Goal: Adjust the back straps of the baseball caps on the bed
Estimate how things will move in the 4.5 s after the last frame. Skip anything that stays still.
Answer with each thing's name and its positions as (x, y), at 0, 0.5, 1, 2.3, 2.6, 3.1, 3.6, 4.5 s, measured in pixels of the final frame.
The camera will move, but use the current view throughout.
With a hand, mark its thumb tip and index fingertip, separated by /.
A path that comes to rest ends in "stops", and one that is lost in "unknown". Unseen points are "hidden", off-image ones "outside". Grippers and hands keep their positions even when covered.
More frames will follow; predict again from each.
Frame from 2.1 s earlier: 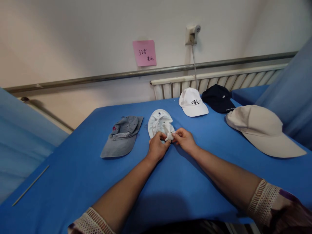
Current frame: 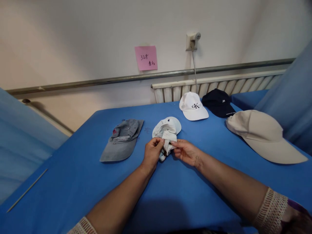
left hand: (166, 139)/(164, 143) (167, 141)/(165, 141) (168, 141)/(169, 146) (169, 145)/(167, 150) (169, 144)/(168, 148) (170, 143)/(166, 146) (172, 144)/(165, 142) (168, 142)/(165, 142)
right hand: (171, 143)/(172, 142) (174, 138)/(178, 136) (174, 139)/(176, 137) (173, 141)/(174, 140) (174, 140)/(175, 139) stops

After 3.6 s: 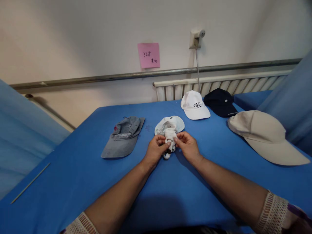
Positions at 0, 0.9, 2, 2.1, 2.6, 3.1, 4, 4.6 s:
left hand: (173, 142)/(166, 140) (168, 140)/(166, 140) (172, 148)/(171, 142) (175, 150)/(173, 143) (173, 149)/(173, 137) (163, 136)/(164, 139) (162, 136)/(160, 142) (164, 137)/(161, 140)
right hand: (174, 138)/(176, 137) (174, 138)/(177, 138) (178, 133)/(175, 141) (177, 134)/(176, 139) (180, 132)/(182, 134) (175, 139)/(174, 131) (177, 138)/(171, 133) (178, 140)/(176, 139)

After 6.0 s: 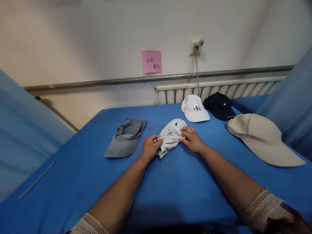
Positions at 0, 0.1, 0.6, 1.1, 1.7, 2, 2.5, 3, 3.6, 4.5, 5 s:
pale blue-white cap with pony logo: (171, 136) (171, 136) (172, 133) (173, 131) (175, 131) (175, 134) (175, 137) (172, 136) (173, 138) (179, 136) (175, 137)
left hand: (164, 139)/(163, 140) (165, 141)/(164, 139) (164, 144)/(166, 140) (164, 146)/(167, 142) (174, 153)/(178, 145) (166, 140)/(164, 135) (168, 143)/(166, 141) (160, 135)/(157, 135) (167, 139)/(164, 138) (171, 142)/(168, 139) (164, 140)/(160, 133)
right hand: (180, 139)/(180, 139) (180, 139)/(180, 139) (181, 138)/(182, 138) (176, 136)/(176, 144) (177, 142)/(177, 139) (182, 142)/(179, 135) (182, 146)/(177, 139) (183, 143)/(179, 136) (176, 145)/(177, 139) (193, 129)/(193, 134) (189, 130)/(189, 135)

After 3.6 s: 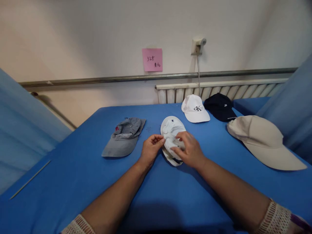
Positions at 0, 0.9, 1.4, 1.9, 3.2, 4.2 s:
pale blue-white cap with pony logo: (173, 139) (178, 137) (175, 138) (173, 139) (177, 144) (169, 143)
left hand: (166, 140)/(163, 139) (171, 143)/(167, 140) (163, 140)/(159, 133) (164, 139)/(160, 134) (164, 140)/(163, 137) (157, 139)/(157, 135)
right hand: (175, 146)/(176, 140) (193, 130)/(193, 135) (189, 131)/(189, 136) unknown

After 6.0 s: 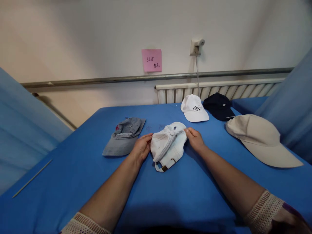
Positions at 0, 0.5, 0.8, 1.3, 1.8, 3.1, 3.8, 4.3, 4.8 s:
pale blue-white cap with pony logo: (168, 145) (167, 144) (168, 143) (164, 142) (163, 142) (160, 156) (158, 156) (158, 155) (162, 162)
left hand: (154, 136)/(153, 134) (163, 141)/(161, 133) (166, 143)/(165, 133) (160, 130)/(157, 128) (159, 131)/(156, 130) (152, 134)/(151, 132) (155, 142)/(159, 137) (154, 138)/(157, 135) (152, 138)/(158, 136)
right hand: (186, 130)/(184, 135) (182, 133)/(182, 136) (181, 135)/(182, 137) (166, 149)/(169, 146) (165, 150)/(165, 150) (163, 166)/(168, 169) (173, 144)/(169, 140) (170, 143)/(170, 144) (170, 151)/(171, 154)

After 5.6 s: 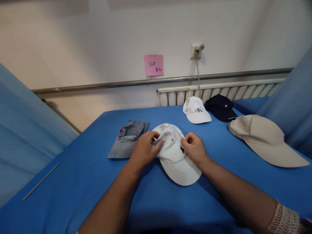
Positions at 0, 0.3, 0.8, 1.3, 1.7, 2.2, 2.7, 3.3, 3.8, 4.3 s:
pale blue-white cap with pony logo: (175, 154) (167, 166) (158, 164) (169, 156) (171, 155) (178, 150) (179, 151) (179, 152) (175, 145) (177, 143)
left hand: (162, 142)/(161, 138) (156, 137)/(157, 138) (153, 135)/(154, 136) (153, 135)/(152, 134) (162, 145)/(159, 142) (162, 141)/(159, 142) (164, 141)/(163, 142) (176, 127)/(178, 124) (169, 120)/(173, 117) (166, 121)/(169, 119)
right hand: (182, 140)/(185, 144) (171, 158)/(175, 162) (175, 148)/(173, 144) (185, 136)/(184, 137) (184, 136)/(184, 136) (192, 130)/(191, 128) (190, 134)/(192, 138) (186, 135)/(189, 140) (192, 156)/(196, 170) (194, 154)/(197, 158)

